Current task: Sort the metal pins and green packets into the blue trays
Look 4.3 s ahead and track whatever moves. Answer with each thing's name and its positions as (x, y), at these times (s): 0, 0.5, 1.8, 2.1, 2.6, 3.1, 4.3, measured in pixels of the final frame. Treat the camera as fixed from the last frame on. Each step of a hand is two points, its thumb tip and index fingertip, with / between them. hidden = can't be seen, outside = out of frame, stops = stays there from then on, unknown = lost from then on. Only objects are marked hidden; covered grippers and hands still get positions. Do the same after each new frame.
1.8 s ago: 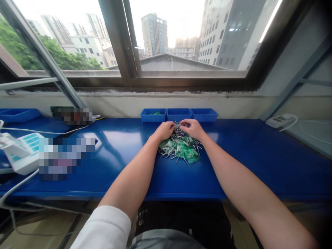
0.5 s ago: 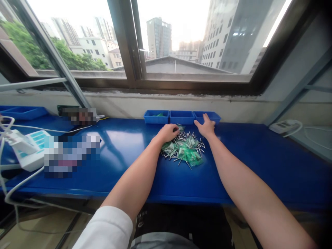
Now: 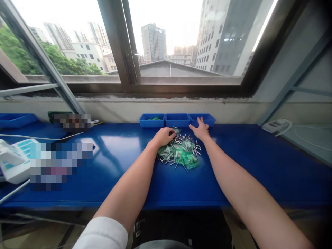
right hand: (190, 125)/(197, 117) (182, 133)/(183, 133) (182, 130)/(181, 133) (180, 133)/(178, 131) (180, 133)/(178, 132) (193, 126)/(195, 118) (180, 137)/(181, 138)

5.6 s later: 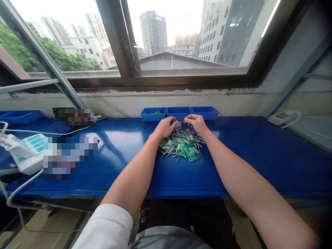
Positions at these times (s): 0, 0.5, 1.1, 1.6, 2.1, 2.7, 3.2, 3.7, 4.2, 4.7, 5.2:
metal pin: (181, 122) (194, 110) hidden hidden hidden hidden hidden hidden hidden hidden hidden
metal pin: hidden hidden hidden hidden (180, 123) (178, 122) (188, 112) (194, 111) hidden hidden hidden
right hand: (185, 119)/(185, 120) (194, 115)/(195, 111) (192, 118)/(195, 111) (181, 131)/(182, 132) (182, 125)/(182, 128) (181, 120)/(181, 121) (187, 118)/(188, 112) (193, 116)/(197, 109) (192, 118)/(199, 108) (183, 126)/(184, 122) (181, 131)/(181, 131)

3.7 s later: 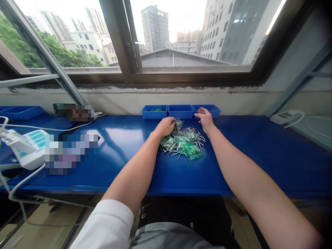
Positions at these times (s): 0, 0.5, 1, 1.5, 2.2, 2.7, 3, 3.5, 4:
metal pin: hidden hidden hidden hidden hidden (183, 121) (181, 121) (181, 120) (190, 114)
right hand: (195, 114)/(199, 107) (194, 116)/(201, 106) (185, 124)/(185, 120) (183, 129)/(183, 129) (183, 127)/(183, 128) (186, 117)/(187, 124) (185, 117)/(187, 126) (185, 115)/(184, 121) (192, 111)/(191, 114)

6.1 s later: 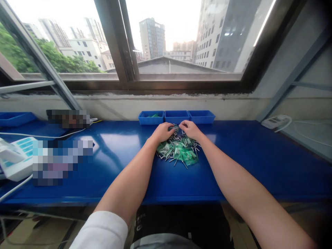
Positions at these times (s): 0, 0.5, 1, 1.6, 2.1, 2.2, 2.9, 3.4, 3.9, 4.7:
metal pin: (177, 126) (175, 127) (176, 126) (187, 114) hidden hidden hidden hidden hidden hidden
left hand: (175, 130)/(176, 127) (178, 130)/(178, 129) (176, 127)/(176, 128) (173, 127)/(171, 119) (173, 130)/(172, 121) (173, 130)/(172, 121) (174, 130)/(173, 127) (178, 130)/(179, 130) (176, 127)/(177, 125) (173, 129)/(173, 126)
right hand: (179, 126)/(180, 128) (176, 126)/(179, 128) (180, 125)/(179, 125) (183, 123)/(187, 113) (185, 123)/(188, 113) (188, 121)/(188, 115) (182, 130)/(182, 131) (176, 128)/(179, 128) (182, 123)/(182, 125) (194, 119)/(198, 113)

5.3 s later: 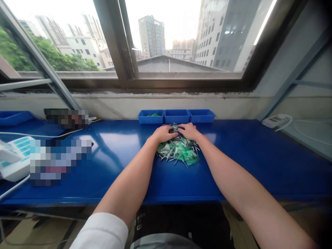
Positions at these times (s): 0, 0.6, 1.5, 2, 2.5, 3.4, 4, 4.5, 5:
small green packet: (175, 127) (179, 126) (177, 122) (157, 115) (154, 115) stops
small green packet: hidden hidden hidden (168, 131) (168, 131) (168, 126) (177, 121) (177, 123) (176, 119)
left hand: (177, 135)/(175, 129) (180, 134)/(177, 126) (173, 123)/(174, 119) (154, 114)/(153, 112) (166, 123)/(164, 122) (169, 120)/(167, 127) (177, 123)/(175, 120) (175, 125)/(173, 125) (173, 120)/(171, 117)
right hand: (178, 130)/(177, 127) (184, 125)/(184, 122) (181, 123)/(182, 119) (181, 125)/(181, 122) (182, 127)/(181, 125) (182, 128)/(180, 127) (179, 122)/(182, 127) (181, 126)/(179, 121) (180, 119)/(182, 125)

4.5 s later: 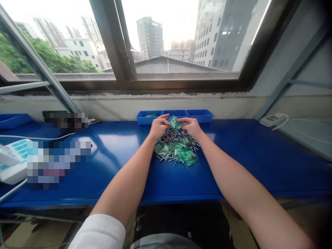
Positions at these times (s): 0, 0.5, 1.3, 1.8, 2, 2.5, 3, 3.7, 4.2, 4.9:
small green packet: (175, 123) (174, 120) (147, 116) stops
left hand: (173, 126)/(171, 125) (171, 120)/(169, 117) (158, 122)/(159, 119) (170, 128)/(167, 123) (170, 128)/(169, 127) (174, 129)/(174, 125) (175, 131)/(175, 126) (169, 129)/(175, 126) (169, 129)/(175, 127) (173, 126)/(175, 126)
right hand: (179, 126)/(177, 122) (178, 119)/(180, 125) (182, 124)/(180, 125) (177, 128)/(177, 124) (175, 128)/(176, 125) (178, 130)/(174, 129) (177, 130)/(173, 130) (180, 128)/(177, 127) (180, 129)/(179, 129) (180, 124)/(178, 123)

